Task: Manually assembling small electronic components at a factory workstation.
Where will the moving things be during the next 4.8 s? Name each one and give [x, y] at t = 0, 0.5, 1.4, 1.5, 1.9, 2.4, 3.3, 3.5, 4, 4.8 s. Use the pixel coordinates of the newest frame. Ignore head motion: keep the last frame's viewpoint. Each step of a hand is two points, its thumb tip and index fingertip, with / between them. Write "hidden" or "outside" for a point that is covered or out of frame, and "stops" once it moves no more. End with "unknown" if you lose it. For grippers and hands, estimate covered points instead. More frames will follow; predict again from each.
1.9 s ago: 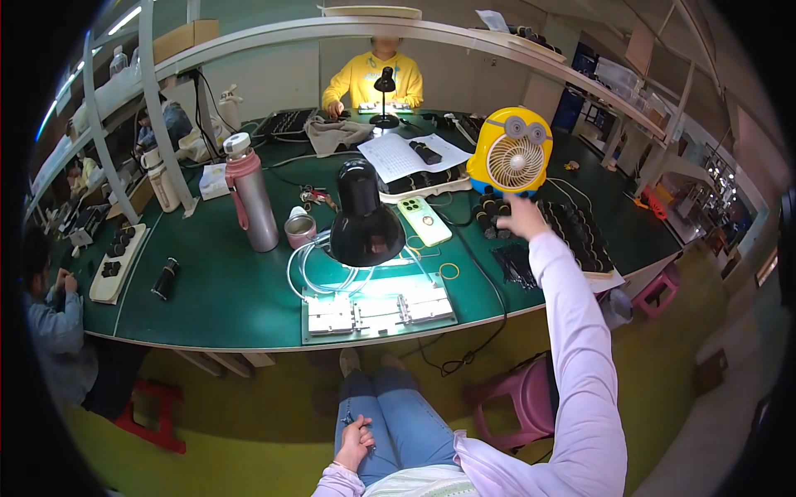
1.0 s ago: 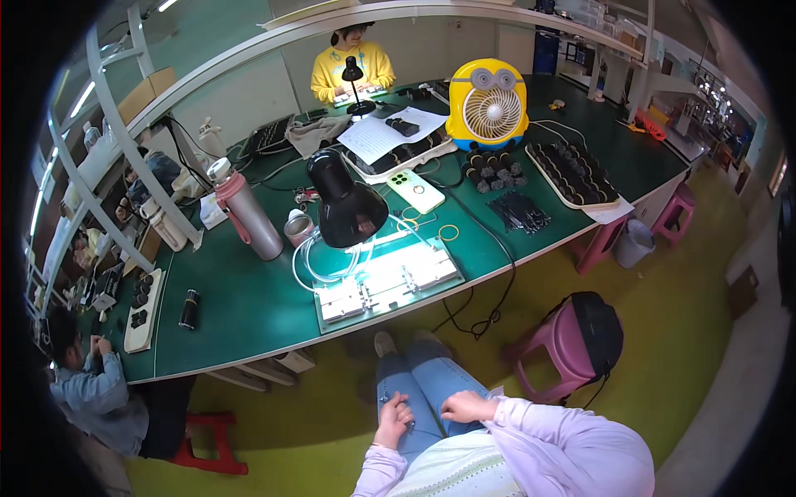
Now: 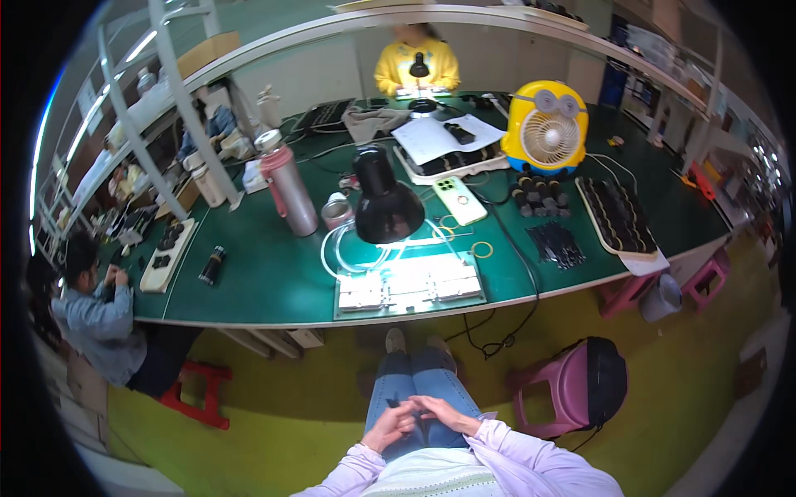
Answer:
bundle of short black wires: [397, 406] [435, 413] hidden hidden hidden [432, 424] [421, 396] [422, 397] [421, 350] [415, 340]
left hand: [409, 401]/[410, 409] [449, 423]/[440, 426] [444, 442]/[450, 439] [444, 443]/[451, 440] [445, 444]/[450, 443] [436, 434]/[443, 432] [423, 397]/[431, 391] [426, 399]/[433, 393] [429, 355]/[433, 351] [425, 343]/[425, 337]
right hand: [420, 403]/[412, 401] [433, 411]/[420, 417] [419, 425]/[413, 418] [420, 427]/[414, 422] [419, 428]/[413, 423] [427, 399]/[421, 397] [435, 391]/[425, 382] [440, 392]/[430, 378] [420, 336]/[420, 336] [418, 318]/[415, 321]

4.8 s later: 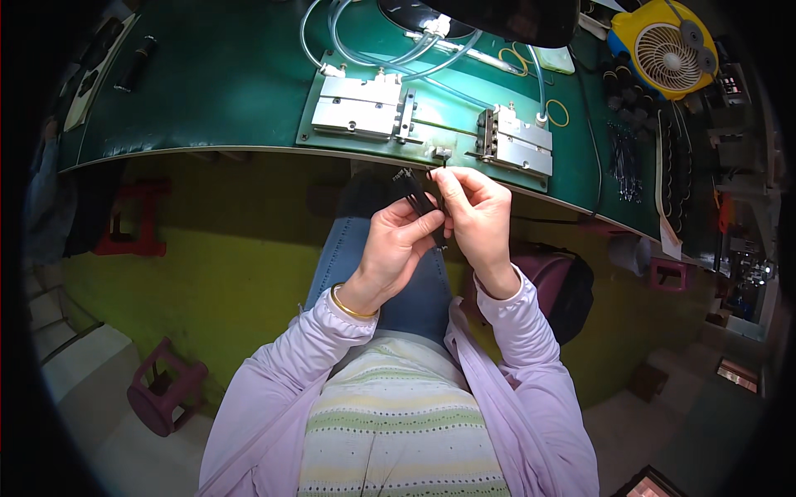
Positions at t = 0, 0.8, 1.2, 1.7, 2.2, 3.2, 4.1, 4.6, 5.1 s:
bundle of short black wires: [424, 206] [419, 202] [424, 203] [417, 201] [424, 201] [434, 278] [429, 260] [425, 250] [396, 255]
left hand: [436, 214]/[438, 205] [433, 210]/[436, 200] [436, 210]/[440, 201] [432, 209]/[433, 201] [435, 210]/[437, 199] [442, 290]/[445, 288] [435, 272]/[442, 263] [432, 260]/[439, 253] [417, 272]/[427, 265]
right hand: [442, 174]/[432, 175] [446, 162]/[429, 170] [449, 161]/[432, 174] [445, 163]/[429, 172] [447, 161]/[432, 174] [471, 268]/[453, 272] [454, 246]/[443, 253] [443, 232]/[435, 239] [459, 277]/[452, 288]

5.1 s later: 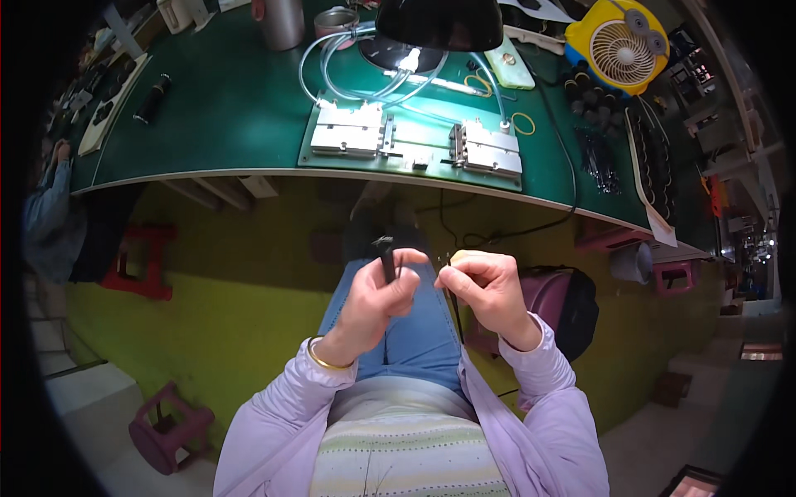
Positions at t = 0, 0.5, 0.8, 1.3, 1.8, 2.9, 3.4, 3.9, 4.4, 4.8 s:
bundle of short black wires: [388, 263] [377, 300] [378, 299] [377, 292] [364, 276] [401, 291] [389, 304] [400, 322] [402, 352] [402, 359]
a few short black wires: [450, 298] [459, 336] [461, 338] [456, 333] [598, 162] hidden hidden hidden hidden hidden
left hand: [408, 277]/[417, 271] [431, 306]/[432, 295] [430, 306]/[426, 297] [425, 303]/[421, 294] [405, 288]/[399, 283] [402, 316]/[409, 310] [391, 327]/[398, 325] [398, 345]/[404, 340] [402, 364]/[409, 362] [406, 367]/[410, 364]
right hand: [446, 274]/[442, 286] [444, 314]/[443, 323] [445, 318]/[446, 324] [439, 313]/[443, 320] [595, 137]/[592, 143] [396, 293]/[384, 298] [386, 307]/[378, 308] [396, 322]/[382, 323] [398, 347]/[388, 348] [400, 315]/[390, 297]

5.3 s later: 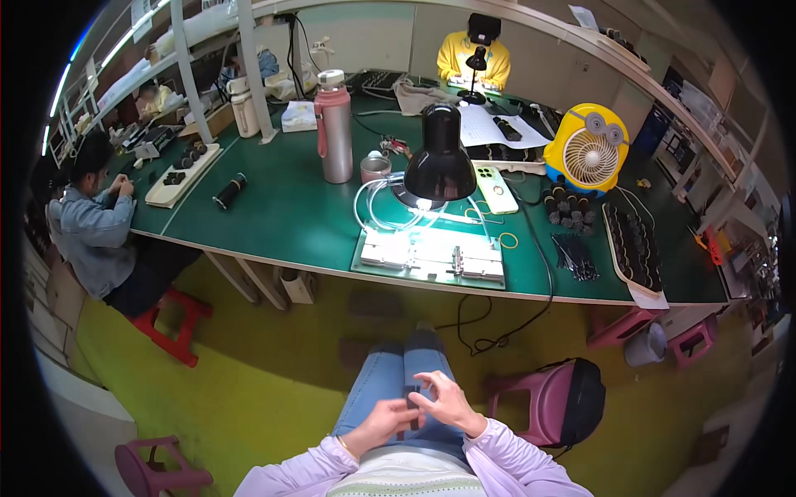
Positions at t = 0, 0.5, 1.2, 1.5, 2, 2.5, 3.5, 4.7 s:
bundle of short black wires: [413, 408] [431, 343] [436, 307] [432, 304] stops
left hand: [420, 413]/[423, 414] [434, 351]/[439, 346] [439, 316]/[443, 307] [436, 313]/[439, 303] [433, 310]/[436, 299] unknown
right hand: [416, 389]/[417, 377] [436, 330]/[433, 333] [441, 291]/[435, 297] [438, 284]/[431, 291] stops

